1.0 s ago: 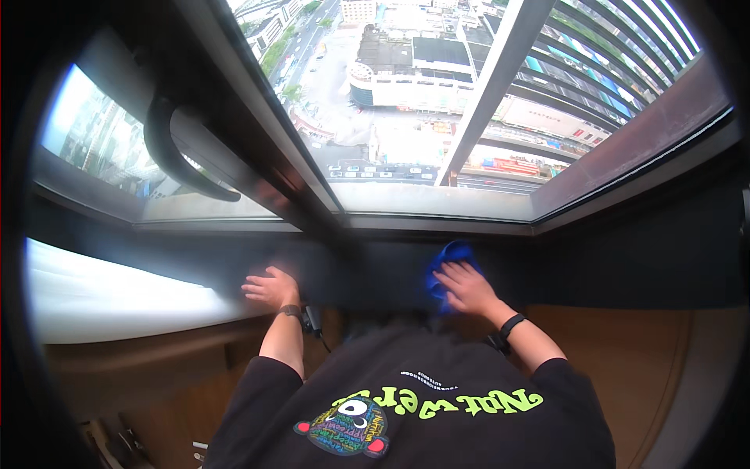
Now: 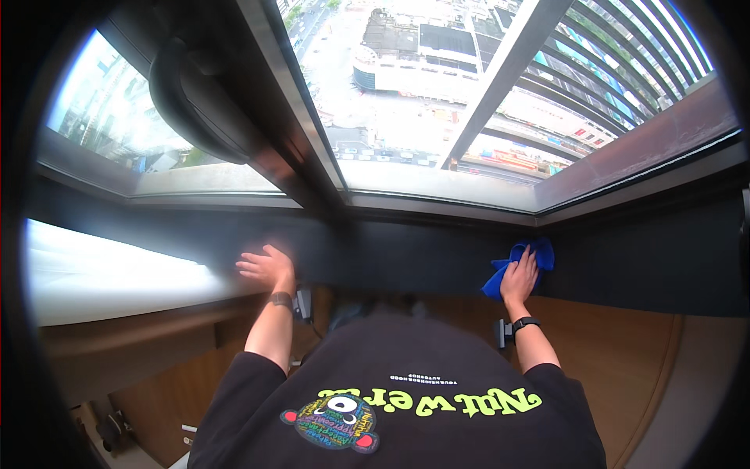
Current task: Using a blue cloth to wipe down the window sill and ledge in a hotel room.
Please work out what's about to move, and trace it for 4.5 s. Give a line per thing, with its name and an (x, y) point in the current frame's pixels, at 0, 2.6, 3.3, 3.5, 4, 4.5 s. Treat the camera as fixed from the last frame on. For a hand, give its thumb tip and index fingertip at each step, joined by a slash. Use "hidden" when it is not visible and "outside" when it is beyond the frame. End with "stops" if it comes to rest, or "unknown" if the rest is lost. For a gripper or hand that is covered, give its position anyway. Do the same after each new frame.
blue cloth: (519, 267) (289, 230) (483, 253) (456, 248) (282, 231) (225, 236)
left hand: (265, 245)/(242, 254) (239, 249)/(239, 262) (224, 240)/(228, 254) (215, 240)/(218, 254) (203, 250)/(201, 262) (184, 246)/(191, 260)
right hand: (515, 263)/(529, 246) (300, 255)/(285, 236) (470, 259)/(486, 236) (436, 257)/(450, 229) (278, 263)/(266, 237) (246, 269)/(233, 254)

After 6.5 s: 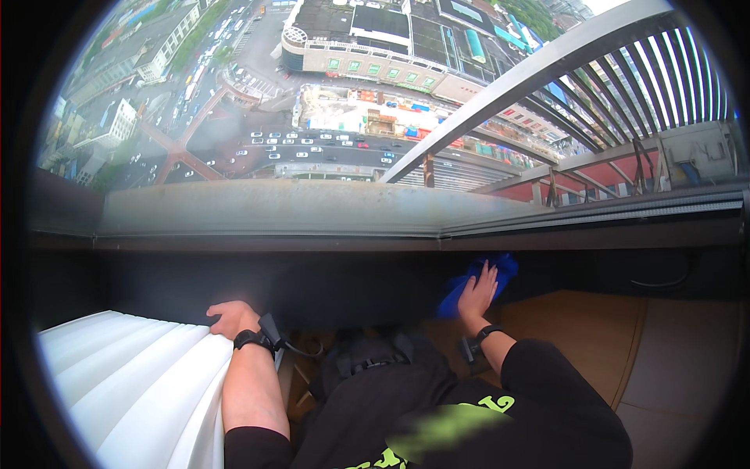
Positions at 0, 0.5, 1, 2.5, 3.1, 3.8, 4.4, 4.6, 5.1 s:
blue cloth: (478, 284) (457, 283) (343, 281) (401, 278) (458, 272) (484, 276) (411, 279) (398, 282) (448, 277)
left hand: (213, 315)/(230, 328) (219, 312)/(235, 326) (213, 312)/(229, 327) (210, 300)/(223, 313) (187, 301)/(201, 313) (177, 301)/(191, 311) stops
right hand: (471, 278)/(486, 260) (442, 279)/(457, 258) (341, 301)/(328, 275) (395, 300)/(387, 273) (448, 287)/(443, 264) (478, 270)/(493, 256) (397, 277)/(414, 253) (384, 286)/(395, 258) (440, 293)/(437, 266)

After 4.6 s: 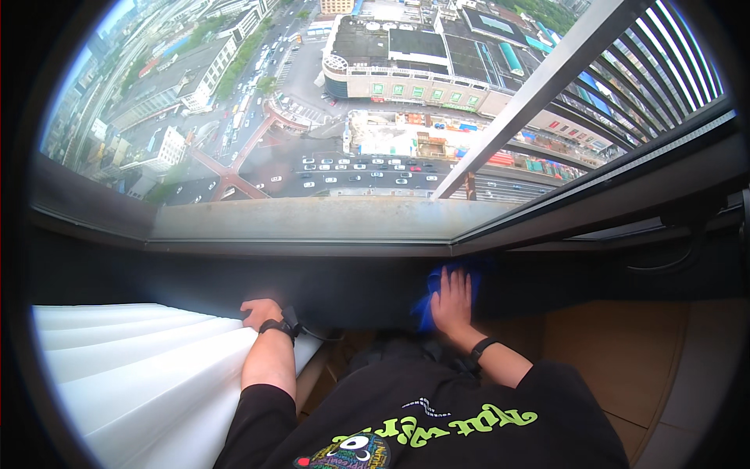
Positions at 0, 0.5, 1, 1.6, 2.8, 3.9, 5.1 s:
blue cloth: (448, 292) (495, 287) (523, 283) (367, 287) (485, 291) (475, 296) (455, 291)
left hand: (241, 306)/(253, 317) (241, 307)/(251, 320) (262, 308)/(252, 312) (265, 315)/(254, 322) (264, 309)/(259, 321) (259, 306)/(259, 321) (252, 304)/(258, 317)
right hand: (435, 296)/(445, 269) (487, 303)/(484, 277) (517, 272)/(533, 263) (364, 314)/(350, 288) (473, 299)/(475, 274) (475, 302)/(472, 279) (447, 303)/(450, 276)

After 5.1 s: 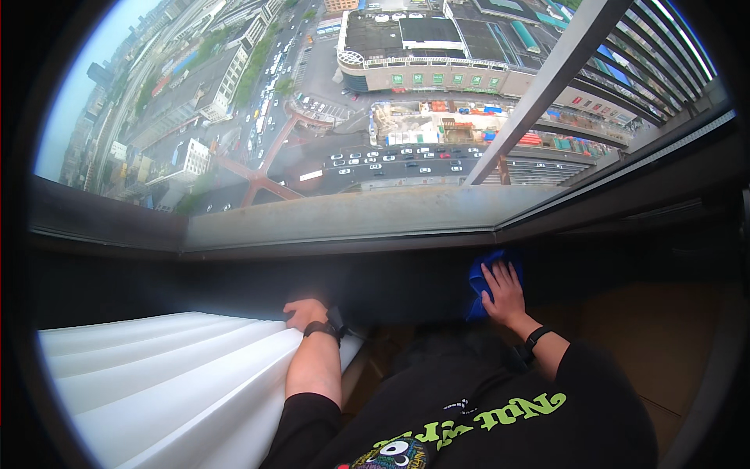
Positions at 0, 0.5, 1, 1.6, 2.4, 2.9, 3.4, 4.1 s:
blue cloth: (493, 279) (549, 272) (576, 257) (530, 244) (575, 262) (546, 260) (506, 257) (524, 270)
left hand: (289, 307)/(296, 319) (292, 305)/(290, 316) (269, 300)/(281, 306) (268, 300)/(279, 298) (277, 315)/(292, 315) (287, 302)/(297, 303) (280, 276)/(264, 276) (292, 286)/(273, 293)
right hand: (487, 292)/(487, 264) (540, 287)/(541, 259) (570, 248)/(583, 236) (527, 263)/(521, 239) (570, 260)/(579, 240) (537, 250)/(554, 239) (493, 261)/(506, 240) (515, 282)/(521, 258)

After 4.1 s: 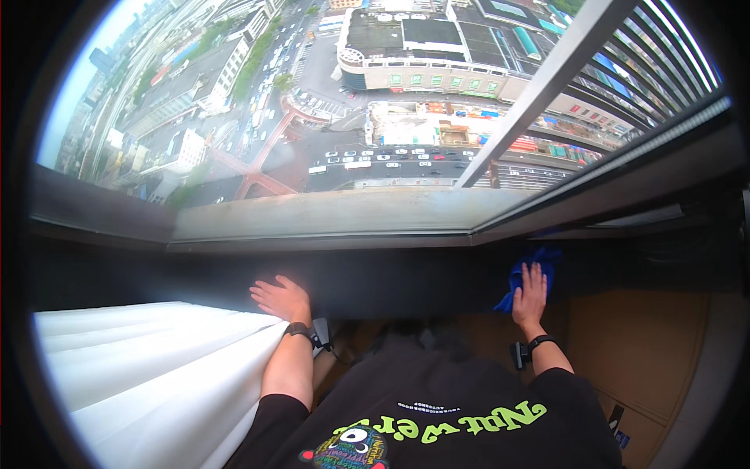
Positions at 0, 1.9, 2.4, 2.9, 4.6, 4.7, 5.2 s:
blue cloth: (530, 277) (535, 280) (557, 284) (469, 286) (513, 289) (506, 289) (407, 281)
right hand: (519, 289)/(527, 264) (526, 294)/(524, 266) (551, 274)/(565, 261) (459, 302)/(457, 272) (504, 284)/(517, 263) (497, 284)/(509, 263) (397, 294)/(393, 265)

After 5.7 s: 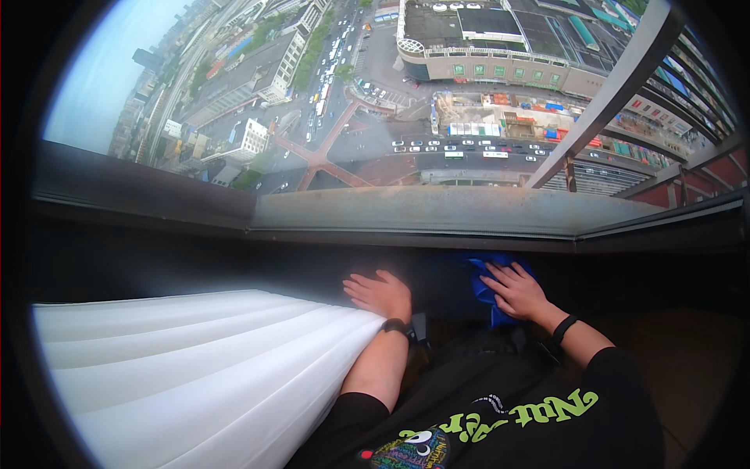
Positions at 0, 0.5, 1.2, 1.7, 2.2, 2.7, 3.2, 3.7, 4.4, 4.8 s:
blue cloth: (499, 285) (616, 292) (601, 287) (505, 282) (457, 279) (559, 284) (622, 295) (611, 291) (622, 287) (605, 302)
right hand: (501, 299)/(487, 278) (618, 277)/(631, 268) (595, 276)/(610, 265) (495, 298)/(492, 269) (456, 296)/(443, 274) (558, 302)/(551, 281) (624, 281)/(635, 270) (612, 277)/(626, 271) (611, 273)/(626, 263) (596, 286)/(609, 269)

